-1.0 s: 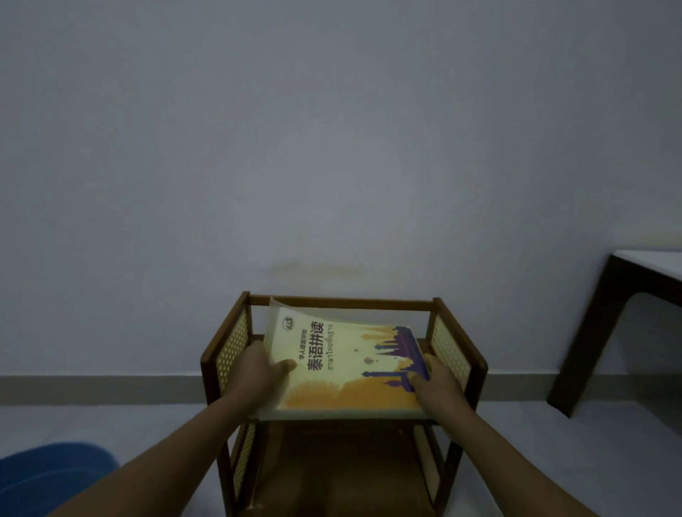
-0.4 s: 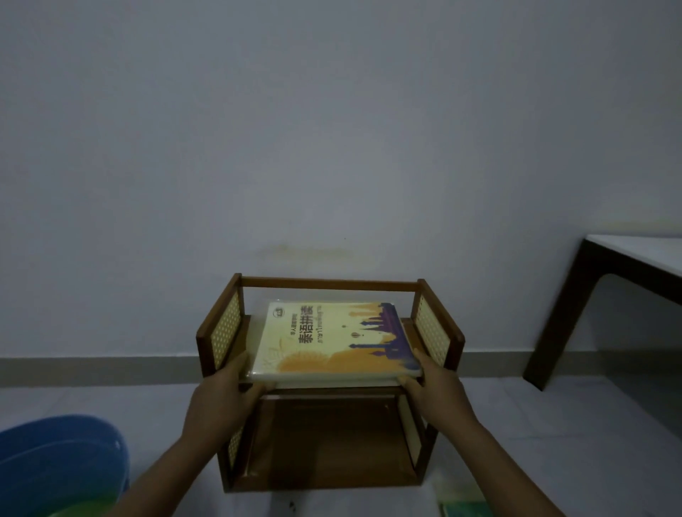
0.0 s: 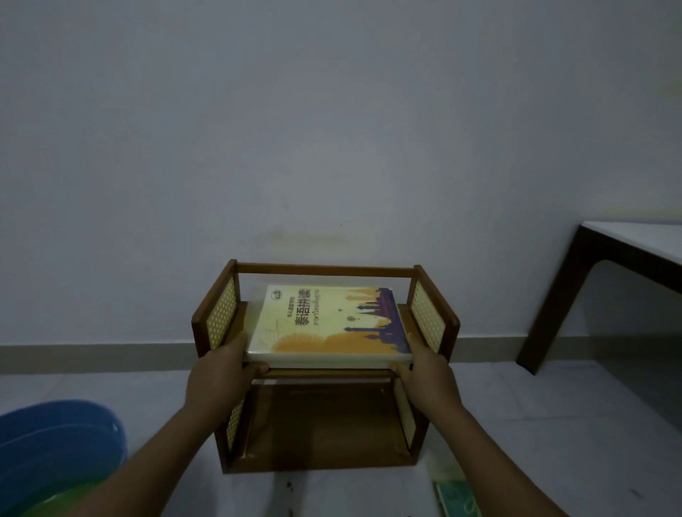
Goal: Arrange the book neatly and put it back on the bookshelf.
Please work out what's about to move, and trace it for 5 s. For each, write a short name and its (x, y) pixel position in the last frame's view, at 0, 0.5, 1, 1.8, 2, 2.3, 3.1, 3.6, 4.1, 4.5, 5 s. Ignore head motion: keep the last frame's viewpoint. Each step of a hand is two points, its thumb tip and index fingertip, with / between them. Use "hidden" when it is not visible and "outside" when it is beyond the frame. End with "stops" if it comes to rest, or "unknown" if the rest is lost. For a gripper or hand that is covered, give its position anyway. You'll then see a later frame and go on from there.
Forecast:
book stack with teal and red cover: (458, 499) (458, 499) (458, 499) outside (563, 513) outside outside outside outside outside outside
left hand: (267, 360)/(254, 333) (275, 352)/(249, 335) (289, 474)/(282, 430) outside/(324, 501) outside/(375, 474) (476, 514)/(421, 430) outside (319, 510)/(326, 405) outside/(253, 476) outside outside
right hand: (391, 359)/(399, 329) (389, 347)/(397, 327) outside (531, 497)/(538, 470) (557, 480)/(562, 446) (598, 512)/(571, 458) outside outside outside outside outside

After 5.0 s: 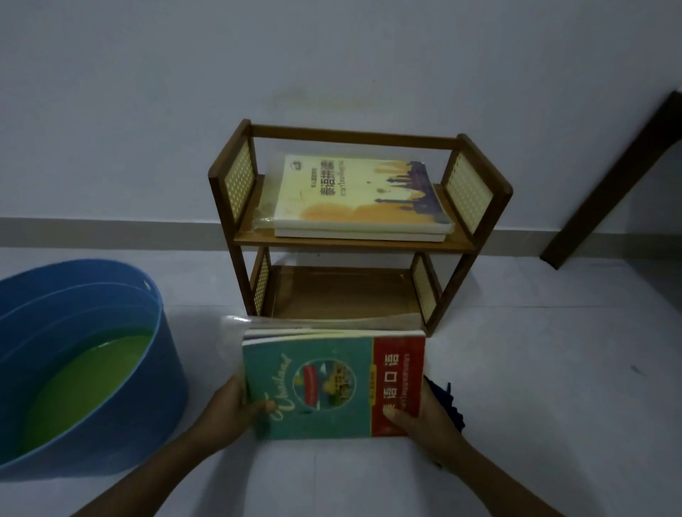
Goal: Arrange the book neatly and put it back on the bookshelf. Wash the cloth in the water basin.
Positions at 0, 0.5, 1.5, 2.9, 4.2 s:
book stack with teal and red cover: (334, 383) (349, 295) (343, 290) stops
dark blue cloth: (447, 409) (447, 409) (447, 409) (173, 453) (50, 483)
left hand: (281, 403)/(271, 376) (302, 302)/(301, 298) (299, 336)/(287, 306) (170, 357)/(168, 382) (96, 435)/(88, 437)
right hand: (386, 412)/(393, 380) (390, 315)/(396, 303) (411, 343)/(412, 331) (244, 354)/(245, 345) (110, 413)/(112, 405)

